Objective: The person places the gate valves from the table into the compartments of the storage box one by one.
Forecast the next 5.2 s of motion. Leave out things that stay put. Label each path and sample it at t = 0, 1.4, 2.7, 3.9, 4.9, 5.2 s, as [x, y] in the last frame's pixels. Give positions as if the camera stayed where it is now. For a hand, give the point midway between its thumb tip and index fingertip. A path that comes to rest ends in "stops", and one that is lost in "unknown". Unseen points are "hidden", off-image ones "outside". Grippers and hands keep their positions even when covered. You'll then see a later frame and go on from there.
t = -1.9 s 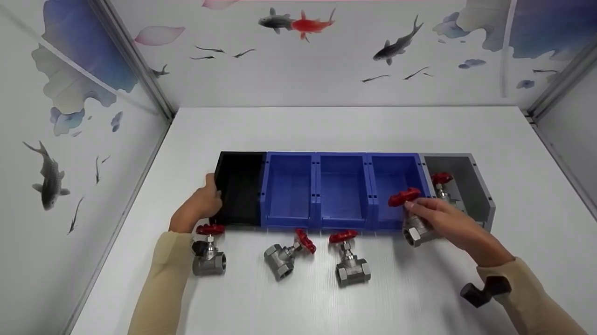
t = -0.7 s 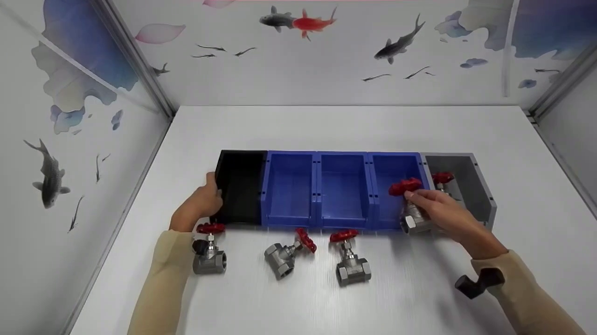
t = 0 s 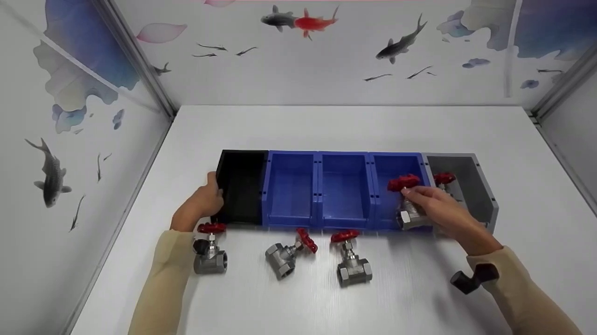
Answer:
steel gate valve with red handwheel: [409, 203] [402, 191] [393, 191] stops
right hand: [405, 196] [398, 181] [393, 181] [392, 183] stops

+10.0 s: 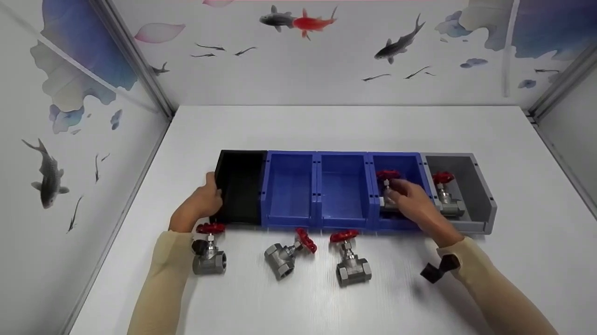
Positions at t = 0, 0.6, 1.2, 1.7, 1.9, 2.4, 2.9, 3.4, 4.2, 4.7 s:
right hand: [392, 186] [393, 189] [395, 193] [394, 200] [392, 205] [389, 216] [385, 223] [380, 228] [374, 238] [371, 240]

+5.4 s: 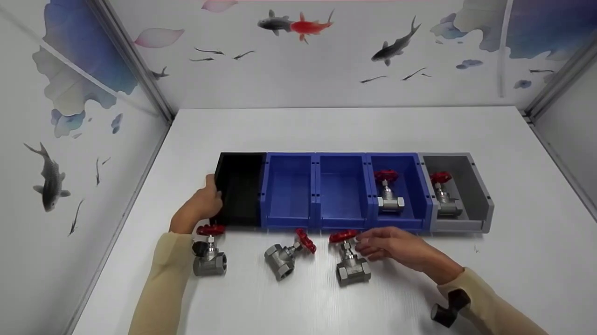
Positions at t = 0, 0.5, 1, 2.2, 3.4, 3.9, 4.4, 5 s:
right hand: [364, 241] [360, 245] [356, 247] [349, 251] stops

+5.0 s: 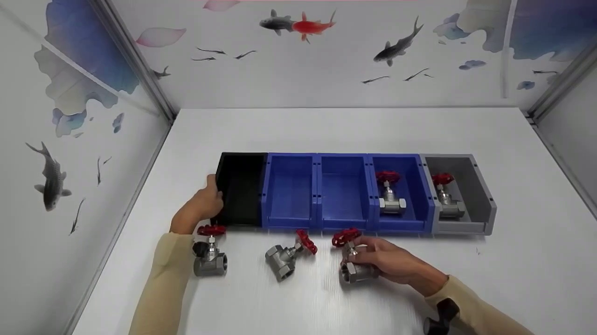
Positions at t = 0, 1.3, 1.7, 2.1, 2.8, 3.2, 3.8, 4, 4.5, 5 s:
steel gate valve with red handwheel: [354, 256] [355, 247] [354, 243] [354, 239] [354, 233] [356, 226] [356, 217] [356, 213] [355, 208] [353, 203]
right hand: [351, 254] [353, 244] [353, 240] [353, 237] [356, 229] [358, 220] [357, 212] [357, 210] [356, 203] [353, 199]

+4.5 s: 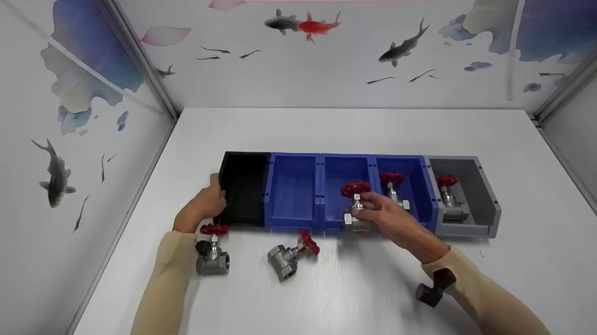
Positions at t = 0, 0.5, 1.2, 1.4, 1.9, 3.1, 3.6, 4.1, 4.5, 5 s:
steel gate valve with red handwheel: [358, 208] [356, 204] [352, 201] [349, 200] [347, 197] [343, 196] stops
right hand: [359, 204] [357, 200] [354, 197] [351, 196] [349, 194] [344, 192] stops

